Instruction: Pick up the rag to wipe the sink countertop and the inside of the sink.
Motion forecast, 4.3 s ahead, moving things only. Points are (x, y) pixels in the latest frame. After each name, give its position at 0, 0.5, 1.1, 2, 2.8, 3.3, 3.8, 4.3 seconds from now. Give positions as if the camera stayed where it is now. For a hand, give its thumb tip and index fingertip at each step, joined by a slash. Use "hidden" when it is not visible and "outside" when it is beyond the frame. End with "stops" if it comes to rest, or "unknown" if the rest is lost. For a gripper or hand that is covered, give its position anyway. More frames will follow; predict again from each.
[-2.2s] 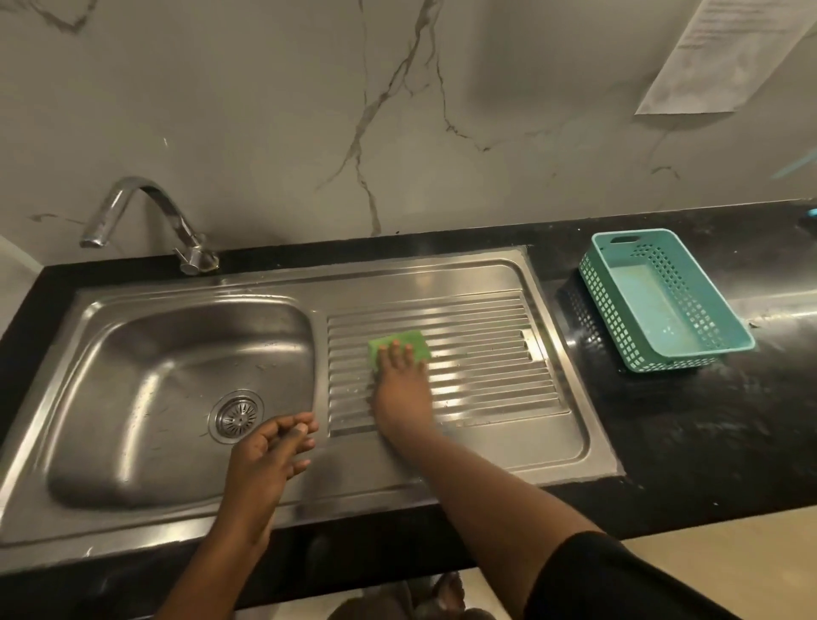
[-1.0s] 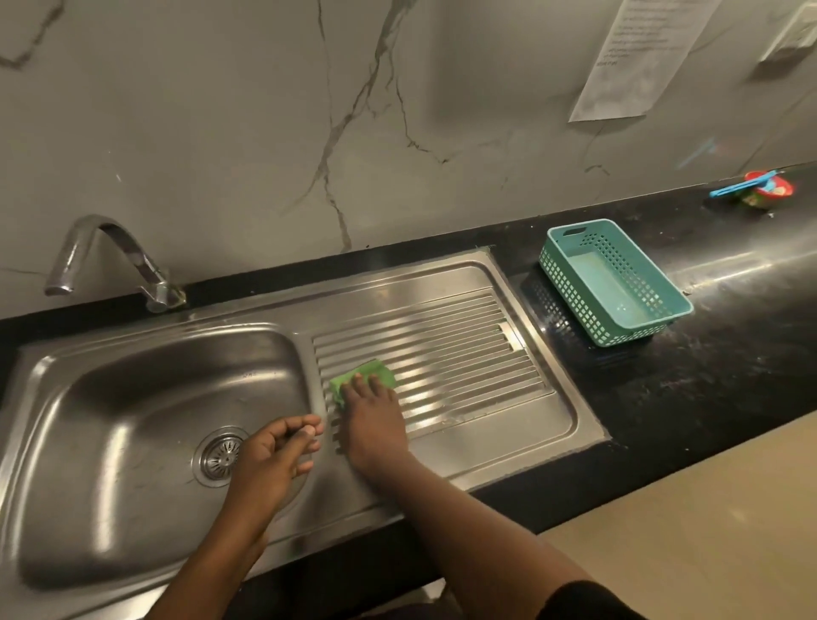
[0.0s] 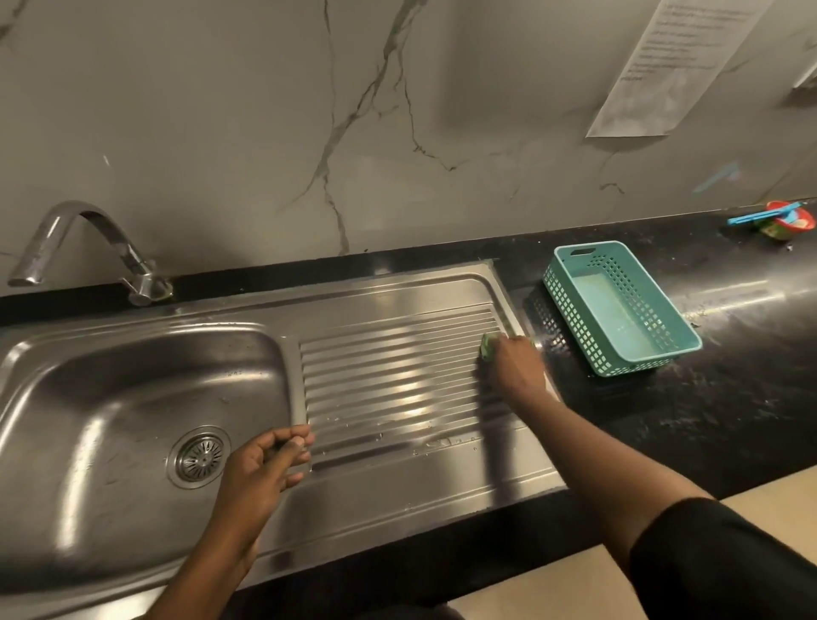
green rag: (489, 348) (385, 365) (478, 354) (436, 380) (501, 365) (336, 405) (447, 382) (434, 406)
left hand: (295, 440)/(308, 431) (281, 425)/(293, 415) (276, 448)/(289, 438) (291, 435)/(304, 426) (267, 453)/(279, 442) (238, 446)/(253, 437) (264, 454)/(276, 445) (257, 452)/(270, 444)
right hand: (501, 359)/(496, 355) (380, 383)/(381, 382) (483, 348)/(492, 328) (408, 407)/(415, 368) (488, 385)/(500, 361) (325, 434)/(334, 399) (458, 370)/(455, 362) (411, 442)/(430, 396)

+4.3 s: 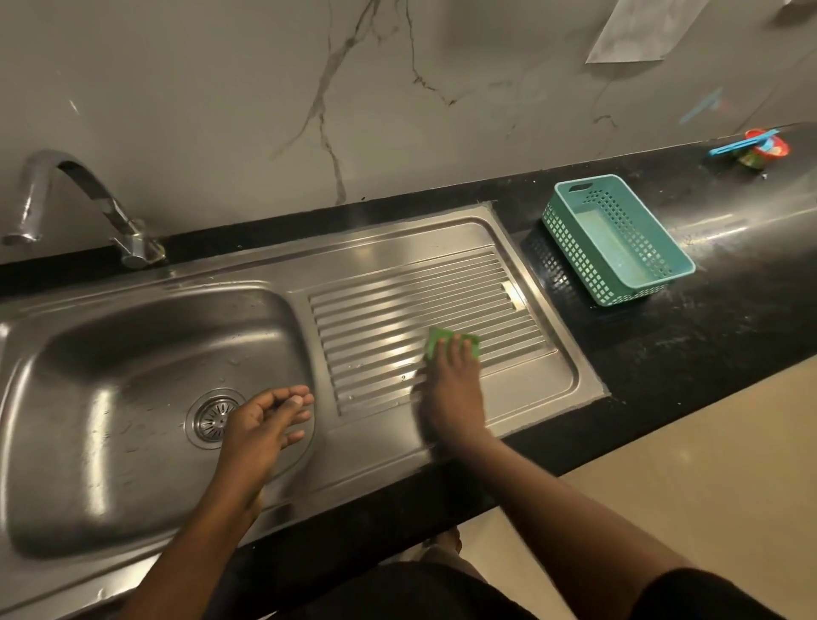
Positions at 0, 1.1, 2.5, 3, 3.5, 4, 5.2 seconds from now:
green rag: (452, 345) (528, 335) (527, 331) (364, 383) (494, 356) (490, 406) (536, 387)
left hand: (293, 399)/(304, 391) (299, 409)/(311, 400) (309, 391)/(320, 381) (302, 385)/(315, 376) (298, 398)/(309, 388) (293, 399)/(305, 389) (310, 430)/(320, 420)
right hand: (433, 381)/(448, 336) (512, 347)/(520, 327) (512, 352)/(510, 345) (354, 415)/(357, 394) (510, 342)/(495, 344) (470, 433)/(479, 388) (523, 399)/(534, 381)

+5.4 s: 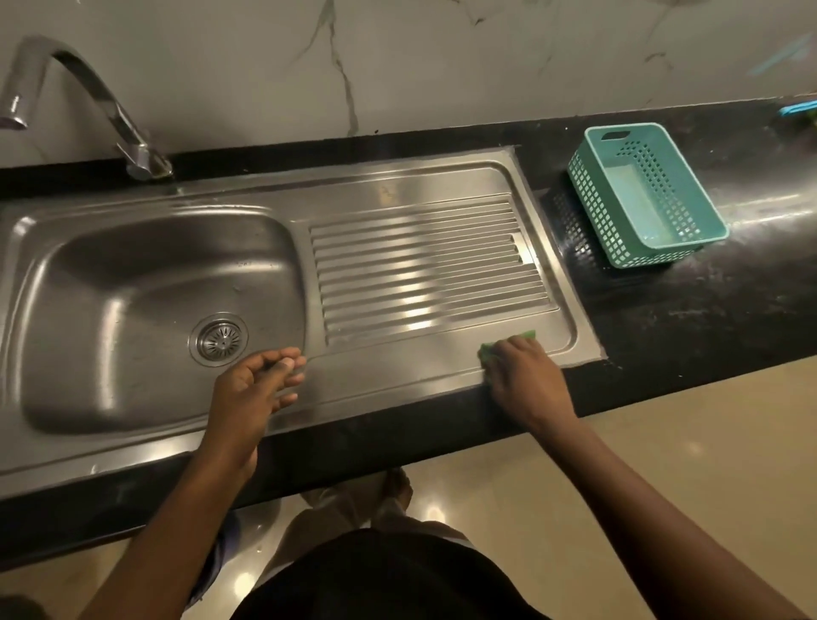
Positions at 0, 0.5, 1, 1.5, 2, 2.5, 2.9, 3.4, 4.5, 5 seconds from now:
green rag: (506, 348) (311, 391) (444, 295) (237, 379) (374, 308) (267, 354) (279, 392) (237, 413) outside outside
left hand: (286, 362)/(296, 354) (236, 375)/(245, 361) (202, 387)/(214, 375) (135, 370)/(147, 358) (150, 363)/(162, 351) (146, 351)/(157, 341) (102, 367)/(110, 355) outside/(12, 403) outside outside
right hand: (488, 364)/(492, 358) (309, 395)/(304, 392) (431, 300)/(445, 293) (257, 392)/(242, 383) (367, 334)/(368, 321) (277, 364)/(268, 355) (290, 404)/(277, 386) (230, 422)/(221, 402) outside outside

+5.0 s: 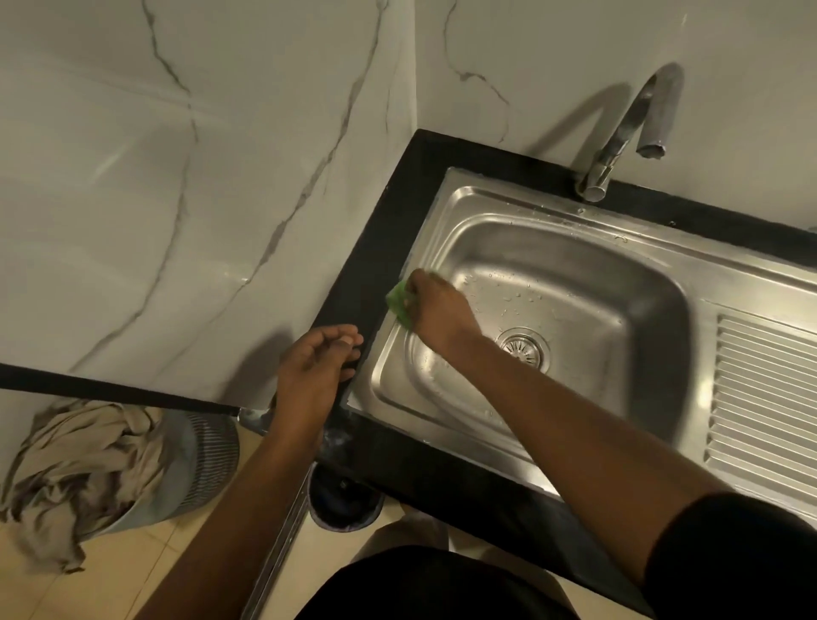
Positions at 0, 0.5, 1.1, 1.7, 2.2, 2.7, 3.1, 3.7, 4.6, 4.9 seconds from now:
green rag: (402, 303) (440, 418) (427, 276) (480, 193) (626, 238) (758, 254) (717, 251) (596, 253) (450, 266) (424, 370)
left hand: (344, 340)/(354, 331) (376, 319)/(387, 309) (383, 293)/(388, 282) (427, 281)/(440, 272) (447, 283)/(460, 274) (498, 302)/(512, 295) (493, 305)/(508, 298) (487, 320)/(497, 311) (417, 321)/(428, 312) (410, 313)/(422, 303)
right hand: (408, 304)/(412, 298) (450, 421)/(442, 409) (443, 294)/(424, 275) (483, 224)/(470, 186) (638, 278)/(618, 228) (764, 292)/(771, 253) (688, 279)/(714, 246) (615, 266)/(600, 242) (440, 282)/(447, 267) (421, 363)/(425, 375)

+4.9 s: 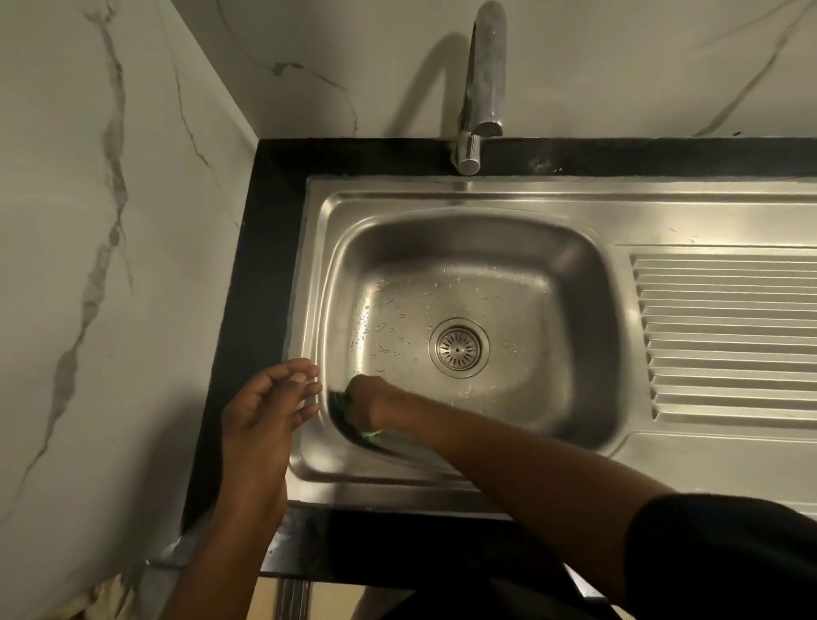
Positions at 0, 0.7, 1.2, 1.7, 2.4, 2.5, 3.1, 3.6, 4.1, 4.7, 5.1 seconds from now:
green rag: (352, 415) (350, 351) (407, 440) (396, 438) (381, 435) (413, 439) (584, 317) (570, 289) (596, 418) (544, 375) (510, 348)
left hand: (298, 381)/(307, 365) (306, 382)/(317, 368) (313, 376)/(327, 363) (363, 377)/(377, 365) (364, 380)/(376, 365) (365, 380)/(379, 368) (394, 376)/(406, 366) (417, 375)/(428, 363) (400, 378)/(412, 365) stops
right hand: (346, 410)/(356, 419) (358, 371)/(352, 362) (388, 424)/(420, 445) (559, 431)/(563, 430) (393, 445)/(393, 459) (419, 443)/(433, 457) (600, 367)/(598, 356) (576, 336)/(582, 331) (597, 400)/(593, 390) (585, 408)/(583, 392) (523, 342)/(508, 342)

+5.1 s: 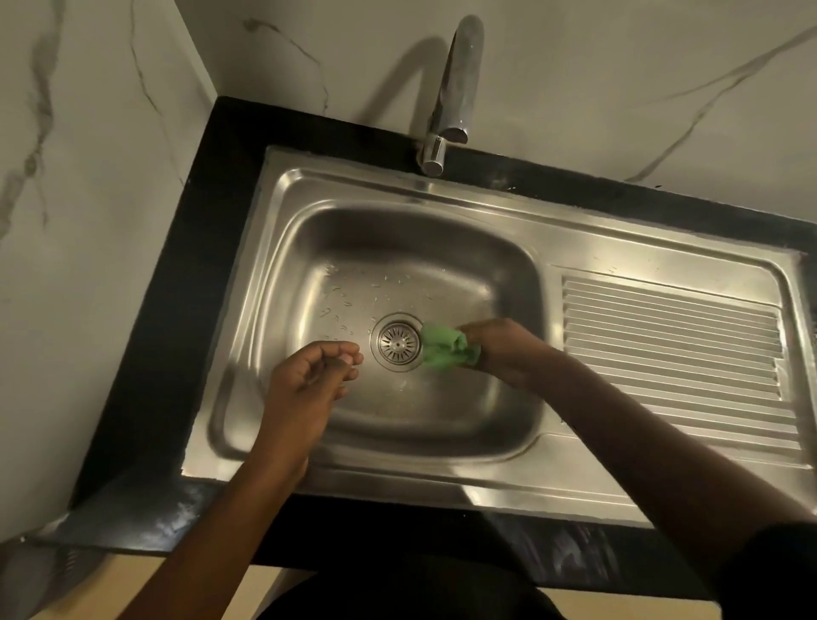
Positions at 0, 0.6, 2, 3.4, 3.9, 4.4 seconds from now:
green rag: (448, 346) (465, 210) (388, 255) (361, 269) (475, 297) (441, 407)
left hand: (341, 362)/(355, 352) (312, 358)/(327, 350) (287, 345)/(302, 335) (282, 359)/(296, 349) (308, 357)/(323, 349) (311, 355)/(328, 347)
right hand: (460, 342)/(446, 341) (463, 215)/(459, 222) (392, 259)/(397, 254) (375, 286)/(355, 262) (477, 313)/(473, 299) (443, 411)/(450, 399)

